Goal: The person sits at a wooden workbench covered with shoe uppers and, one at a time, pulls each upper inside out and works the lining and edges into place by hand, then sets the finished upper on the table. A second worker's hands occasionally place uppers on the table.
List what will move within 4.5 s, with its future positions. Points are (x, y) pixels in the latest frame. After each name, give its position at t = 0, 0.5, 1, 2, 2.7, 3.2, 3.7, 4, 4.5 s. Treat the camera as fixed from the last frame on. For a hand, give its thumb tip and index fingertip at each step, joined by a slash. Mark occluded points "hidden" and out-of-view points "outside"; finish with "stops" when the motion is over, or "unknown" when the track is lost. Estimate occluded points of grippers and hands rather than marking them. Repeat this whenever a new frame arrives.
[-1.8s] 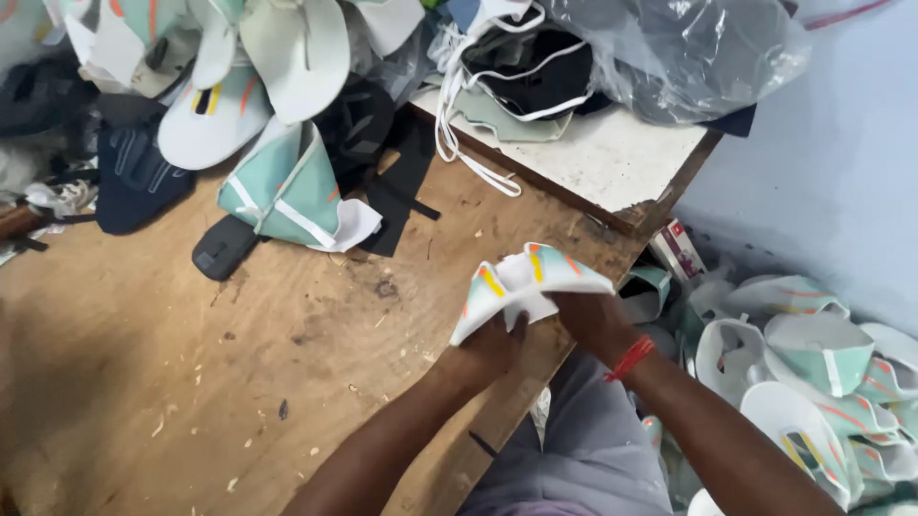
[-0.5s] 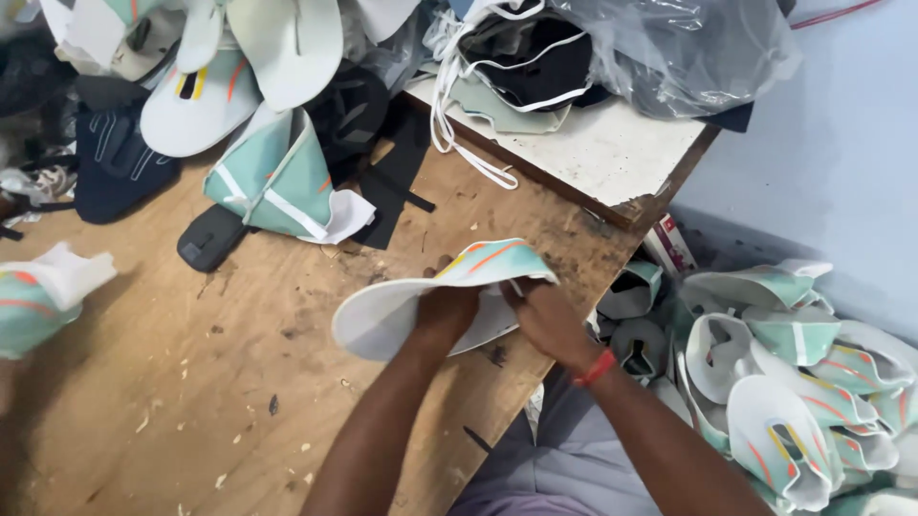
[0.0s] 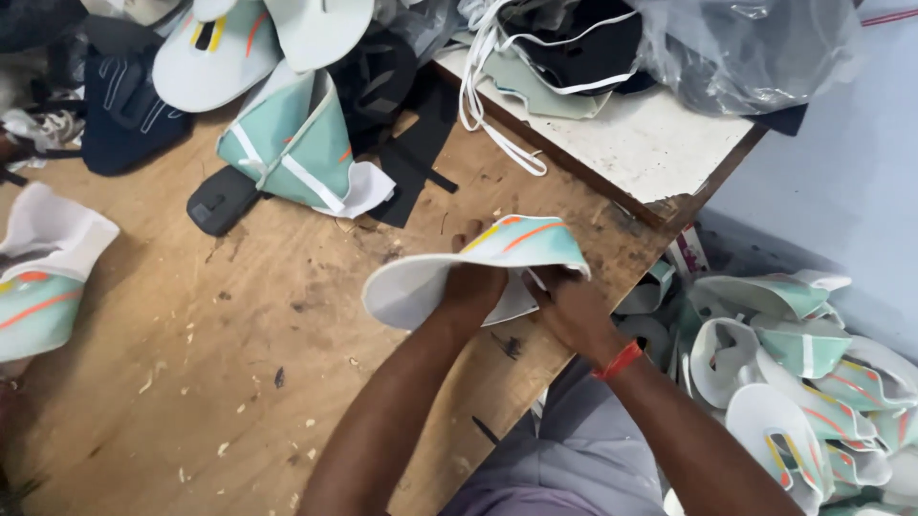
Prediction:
mint and white shoe upper: (480, 269) (483, 301) (475, 288) (557, 273) (564, 266) (558, 272) (555, 291) (572, 279) (541, 284)
left hand: (504, 256)/(509, 229) (512, 321)/(514, 290) (542, 356)/(546, 305) (533, 314)/(511, 256) (499, 287)/(508, 263) (499, 309)/(510, 280) (527, 360)/(524, 298) (540, 392)/(538, 327) (504, 294)/(511, 258)
right hand: (529, 283)/(535, 270) (525, 316)/(519, 295) (543, 275)/(514, 236) (502, 339)/(496, 343) (513, 279)/(514, 248) (526, 273)/(518, 240) (539, 362)/(525, 333) (524, 292)/(514, 265) (492, 354)/(481, 335)

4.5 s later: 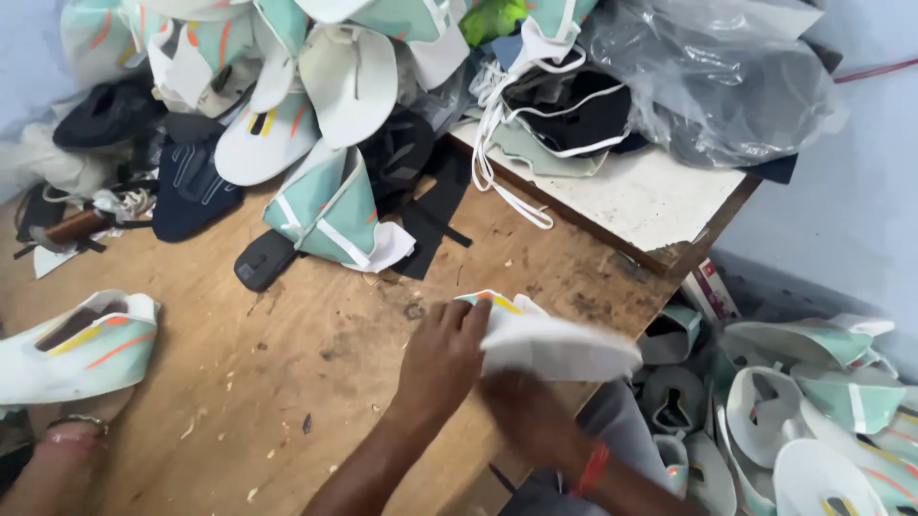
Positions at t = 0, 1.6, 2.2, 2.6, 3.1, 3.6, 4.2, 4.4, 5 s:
mint and white shoe upper: (538, 337) hidden hidden (857, 515) stops
mint and white shoe upper: hidden (514, 136) (555, 185) (596, 216) (561, 493) (557, 514) (500, 397) (410, 387) (487, 390)
mint and white shoe upper: hidden (517, 233) (563, 288) (482, 242) stops
left hand: (491, 344)/(496, 309) (459, 216)/(458, 171) (589, 371)/(593, 318) (594, 356)/(553, 272) outside/(501, 511) (489, 383)/(478, 341) (522, 482)/(529, 458) (489, 411)/(489, 388) (497, 419)/(507, 381)
right hand: (492, 408)/(482, 389) (568, 347)/(578, 324) (644, 128)/(658, 113) (631, 289)/(643, 277) (621, 498)/(614, 448) (626, 509)/(587, 459) (598, 417)/(597, 406) (522, 513)/(528, 498) (529, 515)/(514, 449)

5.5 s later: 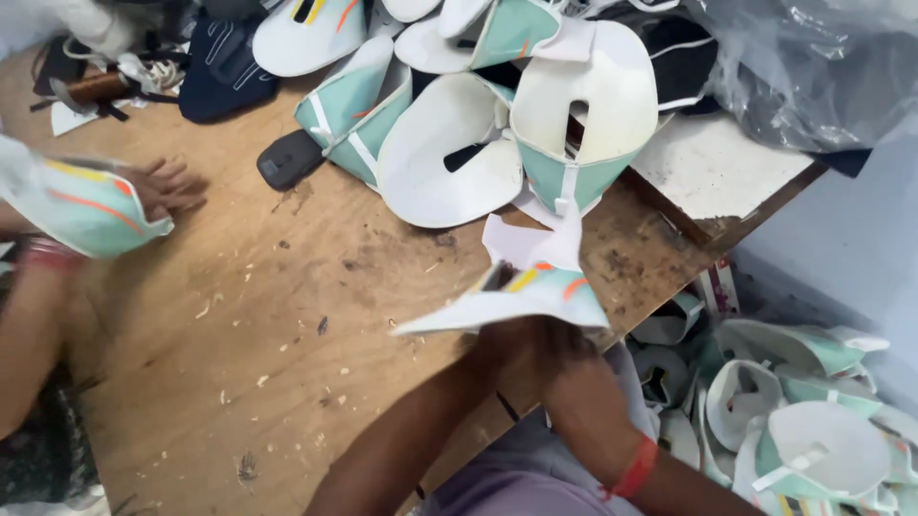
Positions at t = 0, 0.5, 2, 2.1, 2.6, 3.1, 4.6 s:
mint and white shoe upper: (516, 294) (572, 263) (566, 278) (579, 268) (567, 287) (615, 285) (601, 322)
left hand: (565, 296)/(555, 278) (541, 298)/(540, 268) (564, 322)/(561, 292) (562, 313)/(559, 288) (573, 313)/(571, 285) (563, 288)/(574, 257) (600, 255)/(601, 255)
right hand: (541, 375)/(531, 333) (584, 284)/(576, 263) (556, 295)/(557, 272) (557, 304)/(559, 281) (571, 319)/(577, 299) (578, 328)/(587, 313) (602, 306)/(593, 274)

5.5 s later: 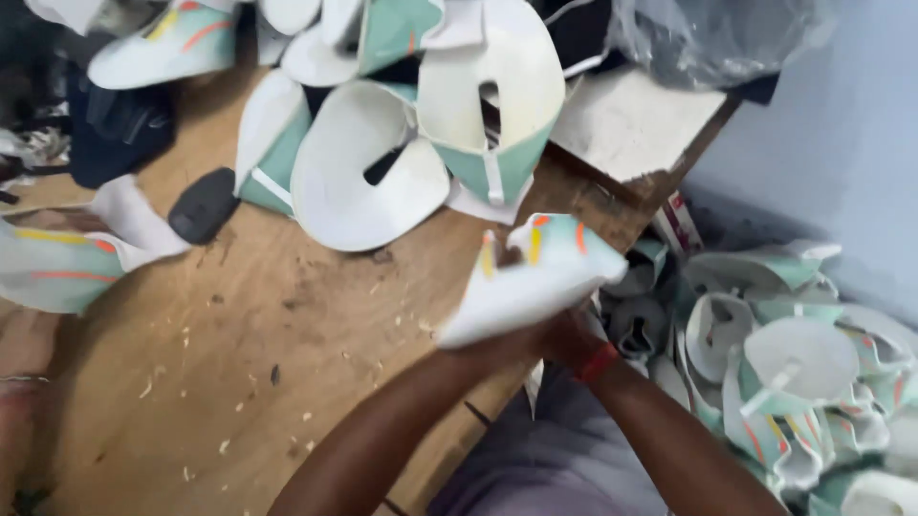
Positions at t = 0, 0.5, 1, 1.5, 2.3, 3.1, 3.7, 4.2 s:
mint and white shoe upper: (534, 280) (467, 310) (474, 302) (461, 315) (466, 328) (547, 298) (560, 295) (540, 307)
left hand: (494, 299)/(494, 275) (478, 325)/(477, 285) (503, 305)/(502, 283) (482, 335)/(481, 293) (521, 367)/(525, 335) (485, 330)/(483, 278) (473, 297)/(491, 276) (491, 336)/(497, 317)
right hand: (513, 348)/(508, 329) (504, 323)/(499, 290) (528, 304)/(524, 287) (497, 378)/(497, 319) (550, 308)/(523, 273) (511, 299)/(504, 284) (481, 301)/(491, 276) (528, 304)/(519, 281)

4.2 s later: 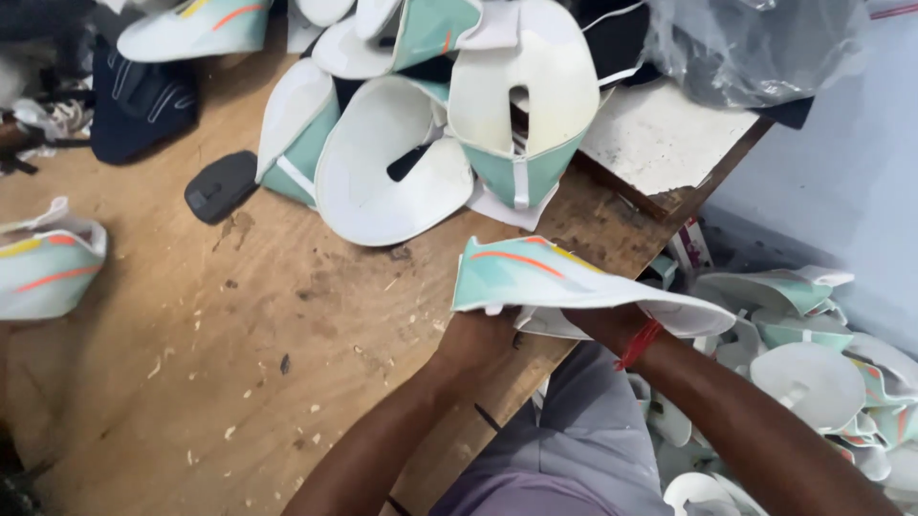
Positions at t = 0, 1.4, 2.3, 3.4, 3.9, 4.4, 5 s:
mint and white shoe upper: (567, 287) (558, 322) (827, 407) stops
mint and white shoe upper: (522, 106) (522, 106) (537, 114) (585, 369) (585, 382) (564, 370) (462, 271)
left hand: (517, 311)/(524, 293) (557, 410)/(542, 367) (521, 271)/(507, 250) (475, 331)/(486, 308) (476, 259)/(477, 210) (521, 219)/(526, 193) (504, 305)/(508, 271)
right hand: (553, 283)/(545, 259) (532, 342)/(523, 317) (545, 215)/(542, 192) (643, 350)/(629, 301) (650, 378)/(616, 338) (617, 326)/(585, 286) (496, 353)/(491, 342)

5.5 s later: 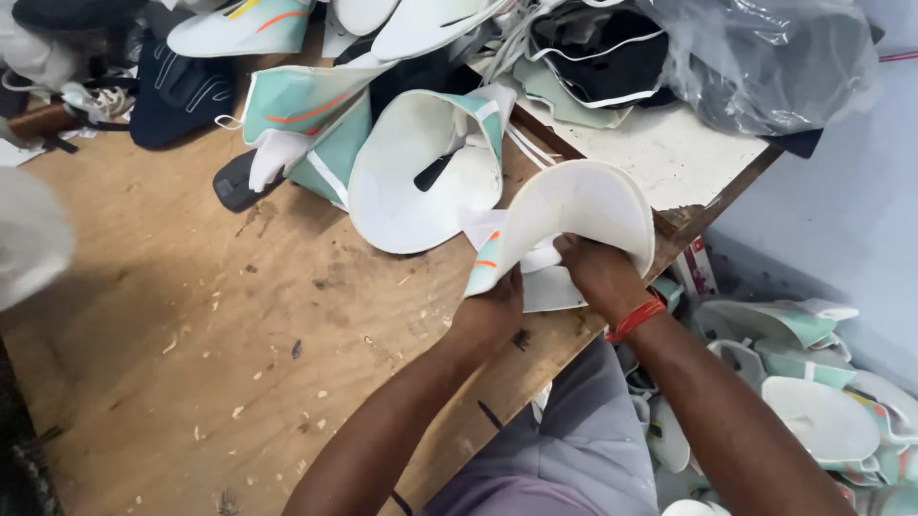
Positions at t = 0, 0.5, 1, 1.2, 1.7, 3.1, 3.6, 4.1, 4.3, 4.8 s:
mint and white shoe upper: (562, 236) (570, 241) (582, 220) (595, 229) (566, 291) (532, 284) (537, 277) (562, 316) (573, 292) (568, 293)
left hand: (517, 289)/(514, 254) (538, 295)/(535, 252) (562, 296)/(552, 256) (565, 305)/(556, 271) (579, 289)/(574, 275) (513, 296)/(514, 293) (524, 280)/(527, 271) (566, 273)/(557, 282) (594, 279)/(588, 269) (566, 297)/(575, 275)
right hand: (567, 255)/(565, 246) (566, 271)/(566, 259) (533, 245)/(534, 230) (540, 262)/(541, 251) (562, 295)/(563, 286) (547, 311)/(544, 272) (552, 301)/(544, 273) (610, 265)/(565, 262) (611, 268)/(571, 260) (550, 317)/(552, 269)

